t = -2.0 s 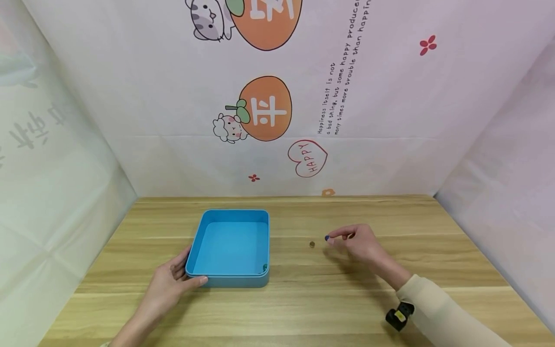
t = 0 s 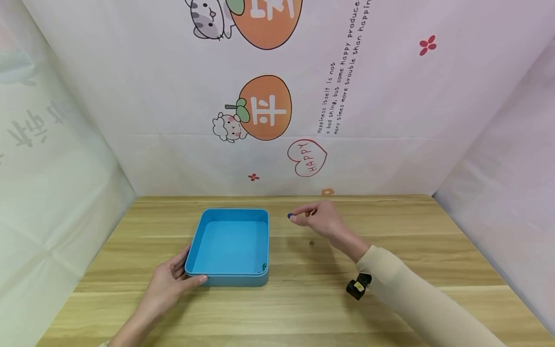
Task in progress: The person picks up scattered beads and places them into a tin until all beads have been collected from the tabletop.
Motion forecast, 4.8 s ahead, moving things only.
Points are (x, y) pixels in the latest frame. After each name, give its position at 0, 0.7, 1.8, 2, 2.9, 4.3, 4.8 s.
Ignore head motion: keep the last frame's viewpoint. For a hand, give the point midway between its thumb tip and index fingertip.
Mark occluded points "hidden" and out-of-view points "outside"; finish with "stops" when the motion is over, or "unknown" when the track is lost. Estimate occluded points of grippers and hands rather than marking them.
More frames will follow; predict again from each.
dark blue bead: (290, 216) (266, 213) (231, 224) (228, 226) (222, 228) (254, 273) (254, 273)
right hand: (296, 218) (272, 215) (238, 226) (235, 227) (229, 229) (308, 232) (319, 238)

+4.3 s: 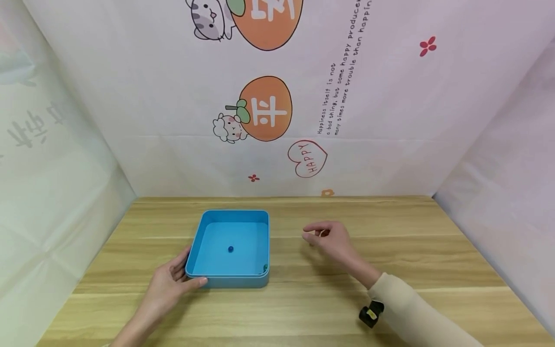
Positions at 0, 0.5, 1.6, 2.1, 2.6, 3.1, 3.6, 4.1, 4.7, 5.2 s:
right hand: (309, 233) (320, 239) (321, 242) (319, 244) (318, 246) (318, 245) (318, 246) (317, 245) (319, 244) (321, 238)

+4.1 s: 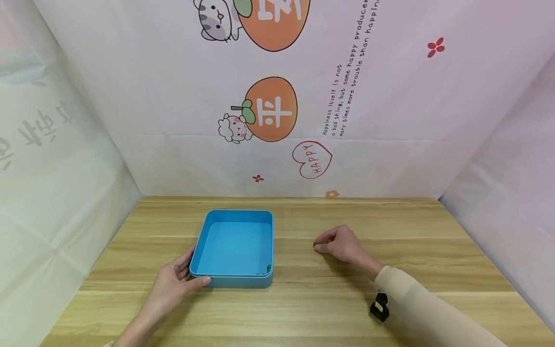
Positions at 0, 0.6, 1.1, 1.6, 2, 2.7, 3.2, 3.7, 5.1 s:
amber bead: (315, 245) (317, 243) (318, 237) (318, 231) (312, 226) (297, 217) (284, 213) (269, 214) (236, 226)
right hand: (321, 246) (323, 245) (325, 239) (324, 234) (318, 227) (305, 220) (290, 217) (276, 217) (241, 228)

